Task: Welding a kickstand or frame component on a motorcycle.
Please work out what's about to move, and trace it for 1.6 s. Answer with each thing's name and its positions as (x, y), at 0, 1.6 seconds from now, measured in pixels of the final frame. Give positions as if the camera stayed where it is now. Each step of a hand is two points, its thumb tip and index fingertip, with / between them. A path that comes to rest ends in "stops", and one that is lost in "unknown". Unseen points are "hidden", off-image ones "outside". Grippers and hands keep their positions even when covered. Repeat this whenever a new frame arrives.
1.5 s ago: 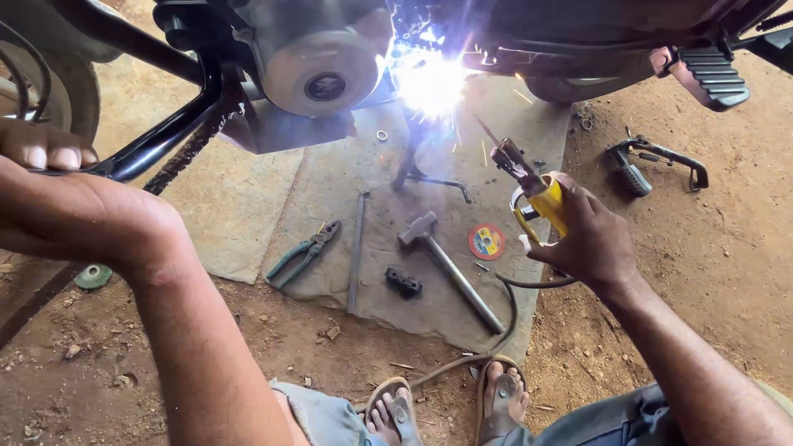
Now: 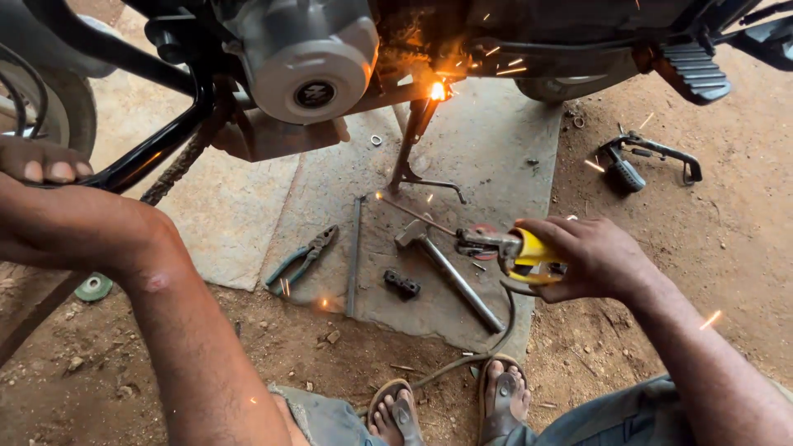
left hand: outside/(48, 185) (97, 151)/(114, 139)
right hand: (542, 291)/(521, 218) (354, 291)/(342, 282)

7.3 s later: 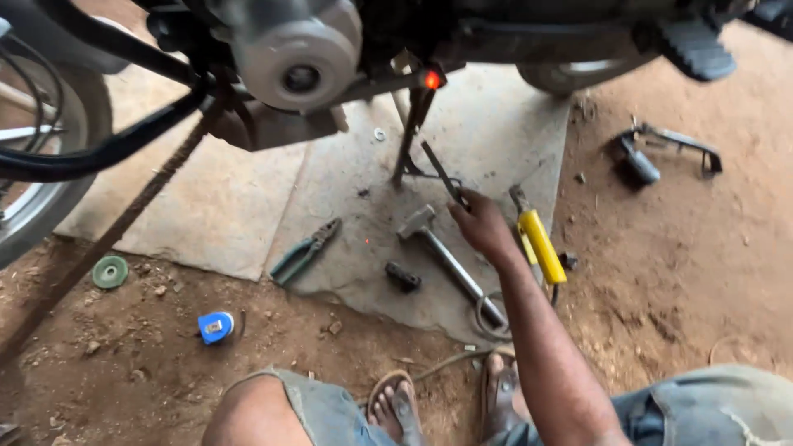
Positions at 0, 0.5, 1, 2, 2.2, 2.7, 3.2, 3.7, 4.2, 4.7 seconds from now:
flat metal bar: (454, 190) (453, 189) (456, 171) (447, 172) (449, 164) (355, 188) (367, 181) (468, 129) stops
right hand: (453, 201)/(461, 190) (451, 200)/(459, 190) (453, 197)/(458, 164) (451, 181)/(452, 156) (452, 183)/(455, 162) (339, 178)/(345, 150) (364, 173)/(360, 161) (456, 147)/(455, 134) (463, 164)/(467, 132) (466, 161)/(467, 131)

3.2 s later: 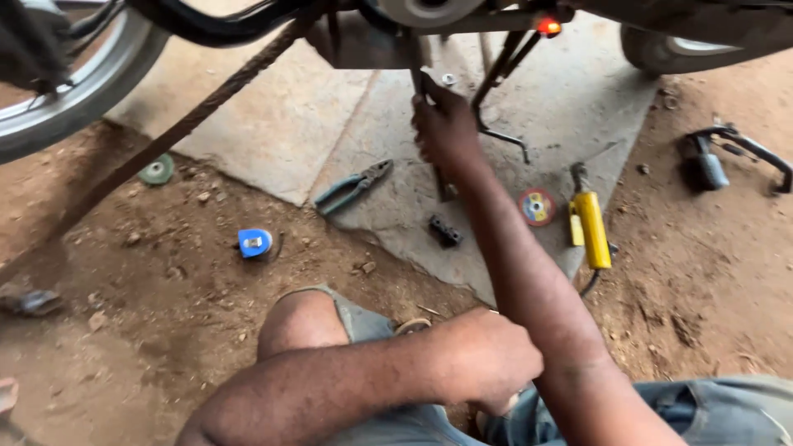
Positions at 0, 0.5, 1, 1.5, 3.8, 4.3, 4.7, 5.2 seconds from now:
flat metal bar: (425, 109) (548, 75) (548, 79) (546, 76) (540, 132) (544, 103) (545, 82) (529, 114)
left hand: (492, 393)/(497, 380) (495, 390)/(524, 358) (496, 392)/(522, 364) (483, 385)/(484, 372) (493, 350)/(474, 352) (476, 369)/(470, 366) (483, 371)/(477, 370) (485, 375)/(479, 370)
right hand: (426, 100)/(422, 86) (530, 93)/(531, 79) (532, 114)/(547, 78) (537, 111)/(548, 77) (528, 152)/(543, 128) (538, 110)/(531, 111) (535, 89)/(530, 107) (526, 128)/(522, 139)

